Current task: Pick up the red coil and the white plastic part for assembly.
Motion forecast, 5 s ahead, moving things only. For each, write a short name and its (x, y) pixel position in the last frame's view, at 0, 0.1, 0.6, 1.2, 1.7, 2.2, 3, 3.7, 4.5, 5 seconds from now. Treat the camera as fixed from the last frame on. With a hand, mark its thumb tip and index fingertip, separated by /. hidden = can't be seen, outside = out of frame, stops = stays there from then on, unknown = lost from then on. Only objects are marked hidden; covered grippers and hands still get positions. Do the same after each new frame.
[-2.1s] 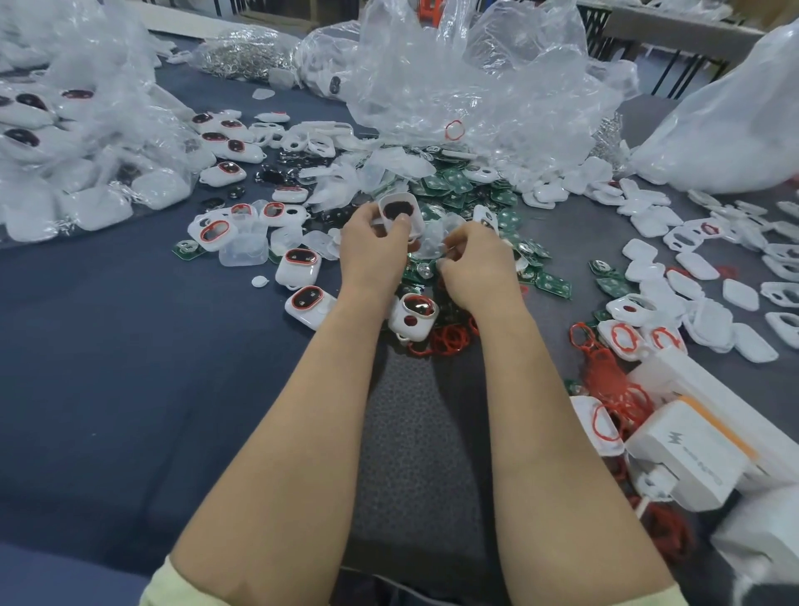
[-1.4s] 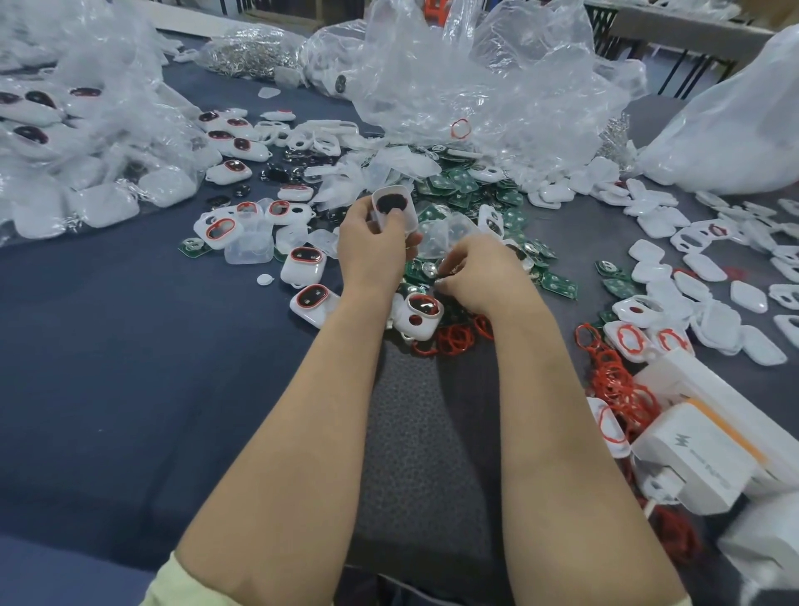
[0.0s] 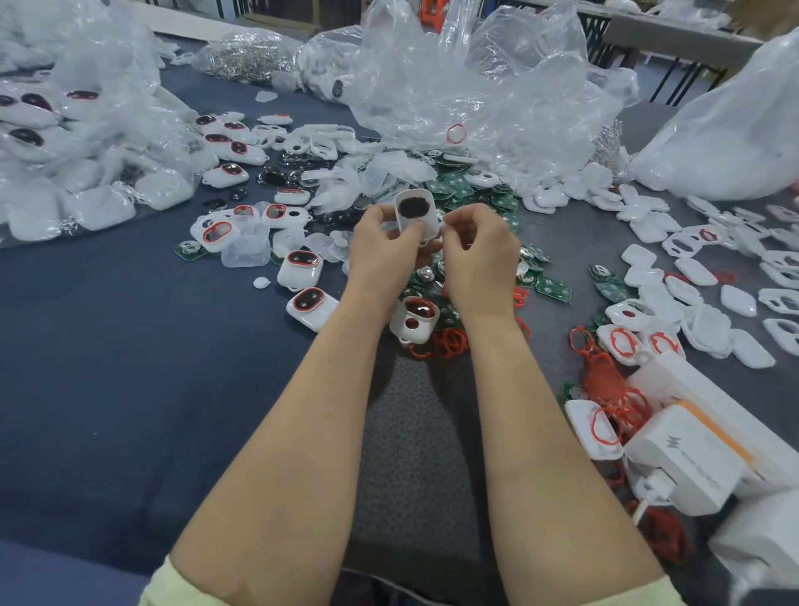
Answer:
white plastic device shell with dark window: (417, 212) (415, 213) (417, 214) (418, 217) (421, 214) (427, 214) (426, 210) (418, 210) (429, 213) (314, 188)
left hand: (418, 225)/(413, 214) (418, 225)/(414, 215) (419, 227)/(414, 214) (418, 241)/(425, 230) (420, 242)/(426, 236) (421, 224)/(423, 230) (419, 220)/(430, 234) (414, 213)/(414, 233) (429, 222)/(428, 228) (315, 199)/(321, 193)
right hand: (449, 226)/(444, 220) (445, 227)/(439, 221) (440, 228)/(437, 221) (438, 223)/(440, 219) (428, 226)/(431, 225) (428, 222)/(434, 222) (423, 223)/(430, 222) (424, 212)/(420, 220) (432, 224)/(433, 226) (364, 264)/(372, 252)

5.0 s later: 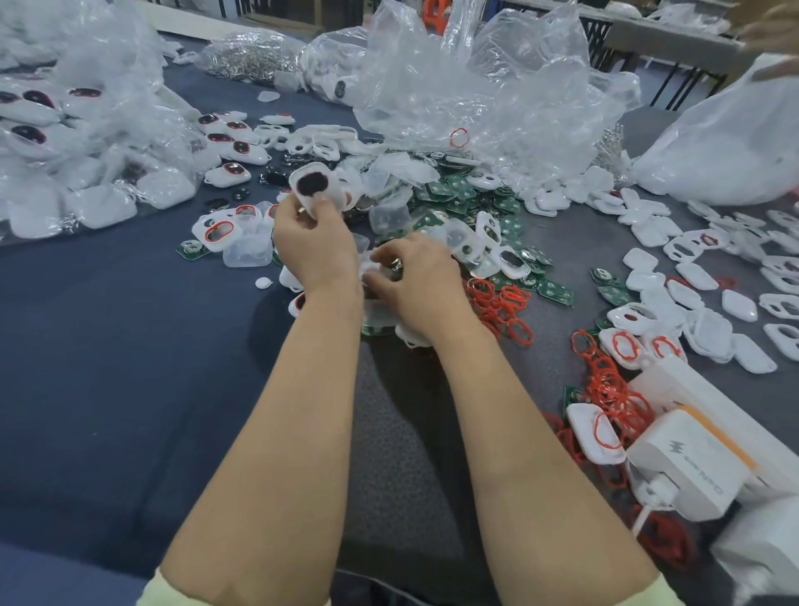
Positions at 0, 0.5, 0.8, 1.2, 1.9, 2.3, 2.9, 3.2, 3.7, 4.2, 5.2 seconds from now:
white plastic device shell with dark window: (317, 189) (374, 206) (404, 218) (412, 220) (416, 222) (421, 221) (432, 227) (439, 228) (430, 226) (354, 209) (401, 216)
translucent plastic insert: hidden (447, 221) (472, 212) (448, 211) (467, 219) (460, 210) (436, 224) (439, 225) (430, 224) (354, 208) (401, 213)
left hand: (317, 200)/(324, 194) (374, 215)/(374, 208) (401, 226)/(398, 215) (409, 219)/(410, 213) (415, 232)/(411, 214) (406, 217)/(417, 213) (433, 220)/(438, 219) (439, 230)/(440, 219) (422, 225)/(423, 216) (348, 210)/(347, 198) (384, 208)/(399, 204)
right hand: (366, 266)/(374, 253) (451, 228)/(448, 218) (459, 226)/(464, 218) (451, 213)/(450, 211) (480, 226)/(485, 216) (473, 205)/(479, 199) (443, 211)/(443, 207) (450, 215)/(454, 201) (455, 201)/(447, 204) (427, 249)/(428, 247) (447, 224)/(445, 216)

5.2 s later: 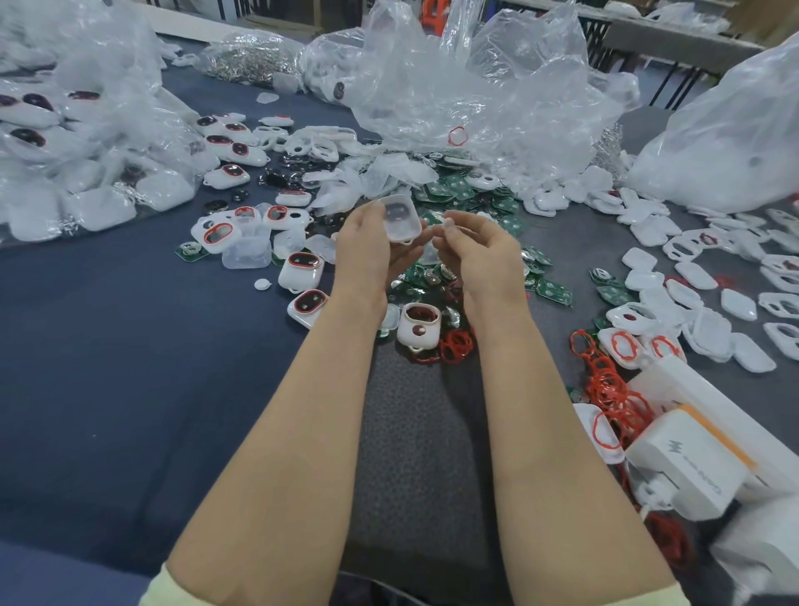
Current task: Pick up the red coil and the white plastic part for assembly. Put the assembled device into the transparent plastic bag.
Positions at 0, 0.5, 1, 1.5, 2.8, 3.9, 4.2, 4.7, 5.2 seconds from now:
white plastic device shell with dark window: (399, 217) (352, 211) (352, 211) (370, 215) (430, 221) (408, 222) (401, 223) (405, 232) (424, 244)
translucent plastic insert: (399, 215) (352, 209) (352, 210) (370, 214) (430, 219) (408, 220) (401, 220) (405, 229) (423, 249)
translucent plastic insert: (431, 250) (436, 243) (445, 229) hidden (444, 260) stops
green circuit board: hidden hidden hidden hidden (459, 227) (446, 224) (456, 221) (452, 213) (429, 232)
left hand: (383, 209)/(397, 205) (355, 213)/(348, 197) (357, 215)/(346, 199) (366, 211)/(369, 203) (431, 218)/(441, 214) (412, 216)/(411, 215) (401, 224)/(401, 209) (401, 221)/(410, 221) (395, 210)/(428, 227)
right hand: (445, 225)/(443, 218) (446, 239)/(447, 224) (459, 231)/(461, 223) (409, 274)/(418, 264) (454, 228)/(462, 227) (462, 226)/(458, 225) (471, 230)/(473, 219) (469, 213)/(467, 203) (446, 215)/(441, 213)

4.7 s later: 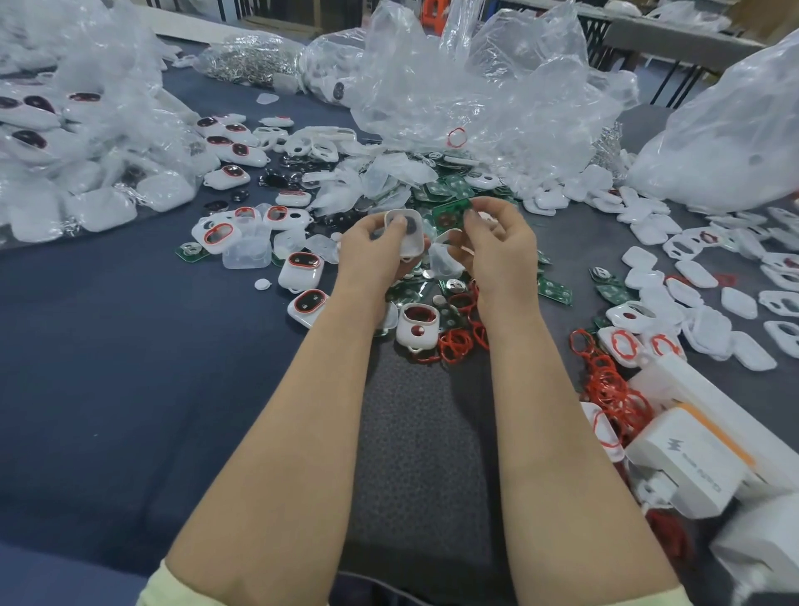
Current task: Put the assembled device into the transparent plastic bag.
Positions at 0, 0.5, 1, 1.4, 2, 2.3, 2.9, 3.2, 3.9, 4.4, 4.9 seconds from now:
white plastic device shell with dark window: (404, 232) (423, 245) (426, 246) (425, 247) (427, 245) (427, 243) (360, 212) (288, 202) (241, 191) (391, 168) (354, 130)
translucent plastic insert: (404, 230) (422, 250) hidden hidden hidden hidden hidden hidden hidden hidden hidden
green circuit board: (451, 214) (428, 232) (427, 241) (425, 244) (426, 241) (426, 237) (358, 209) (286, 198) (237, 189) (388, 166) (352, 128)
left hand: (400, 221)/(409, 222) (394, 211)/(426, 228) (400, 209)/(433, 230) (400, 210)/(431, 231) (422, 236)/(435, 229) (438, 242)/(438, 227) (371, 220)/(358, 194) (298, 202)/(279, 184) (246, 192)/(227, 172) (399, 171)/(382, 154) (367, 128)/(348, 118)
right hand: (468, 214)/(466, 204) (444, 216)/(440, 214) (438, 223)/(431, 222) (436, 226)/(428, 223) (436, 225)/(435, 216) (436, 224)/(442, 229) (459, 214)/(457, 214) (395, 212)/(393, 216) (318, 234)/(314, 235) (476, 197)/(468, 187) (461, 166)/(444, 165)

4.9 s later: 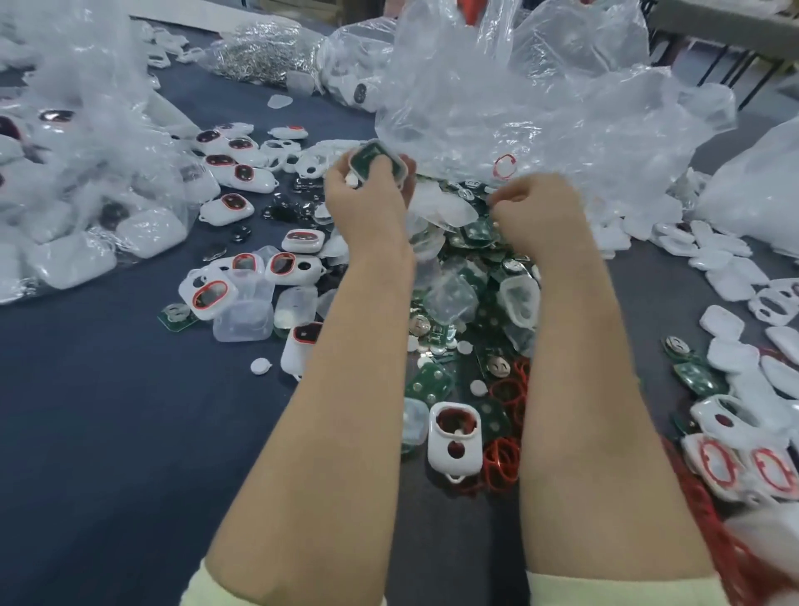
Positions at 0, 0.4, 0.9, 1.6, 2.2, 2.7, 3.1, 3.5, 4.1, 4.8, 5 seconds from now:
white plastic device shell with dark window: (377, 165) (338, 160) (331, 173) (331, 165) (402, 197) (389, 193) (418, 264) (432, 287) (435, 288) (424, 279) (420, 275)
green circuit board: (375, 162) (336, 157) (328, 171) (330, 162) (401, 194) (388, 190) (415, 261) (431, 284) (435, 287) (423, 274) (419, 271)
white plastic back cover: hidden hidden hidden hidden hidden (436, 240) (504, 261) (492, 275) (486, 275) (472, 280) (467, 284)
clump of translucent plastic parts: (439, 205) (414, 259) (392, 306) (398, 344) (398, 344) (398, 344) hidden hidden hidden hidden hidden
left hand: (392, 164)/(370, 150) (350, 160)/(331, 146) (342, 175)/(324, 157) (344, 169)/(325, 148) (410, 199)/(397, 181) (398, 198)/(383, 176) (422, 269)/(412, 240) (439, 292)/(431, 262) (420, 281)/(432, 264) (435, 288)/(424, 256) (432, 289)/(419, 253)
right hand: (506, 210)/(484, 204) (415, 257)/(403, 241) (393, 285)/(395, 264) (447, 229)/(423, 205) (468, 225)/(490, 210) (449, 214)/(435, 228) (538, 243)/(514, 247) (492, 293)/(509, 269) (505, 278)/(501, 263) (480, 289)/(489, 258) (467, 291)/(486, 266)

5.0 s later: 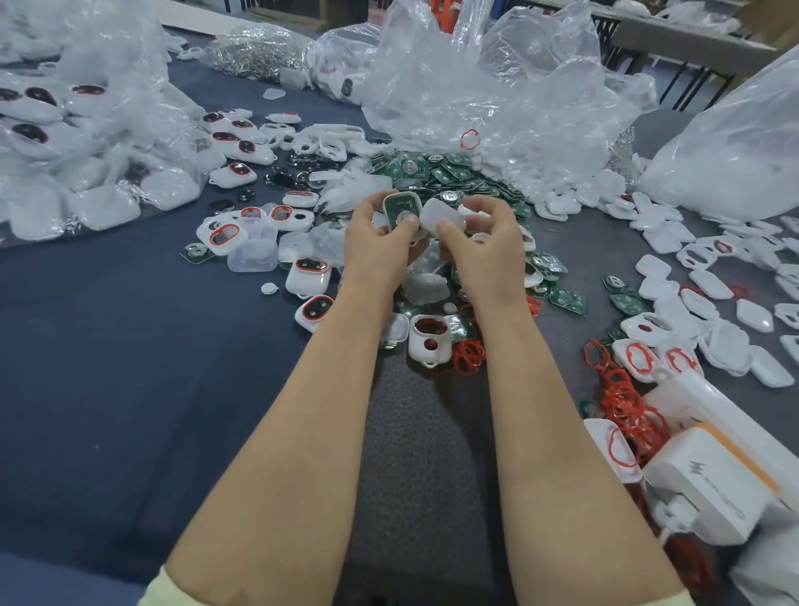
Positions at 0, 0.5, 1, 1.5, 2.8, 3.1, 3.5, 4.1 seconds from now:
white plastic device shell with dark window: (403, 214) (403, 211) (413, 210) (407, 214) (435, 210) (438, 219) (453, 216) (431, 202)
white plastic back cover: (441, 219) (435, 198) (416, 205) (407, 210) (435, 206) (438, 215) (453, 215) (427, 195)
left hand: (413, 223)/(402, 197) (377, 200)/(394, 195) (395, 206)/(404, 192) (388, 203)/(397, 192) (424, 214)/(424, 212) (425, 217)/(423, 223) (446, 222)/(439, 222) (433, 213)/(427, 220)
right hand: (441, 222)/(456, 204) (418, 207)/(440, 194) (409, 210)/(420, 202) (399, 223)/(406, 201) (443, 224)/(440, 224) (441, 225)/(436, 232) (464, 208)/(460, 203) (445, 210)/(447, 214)

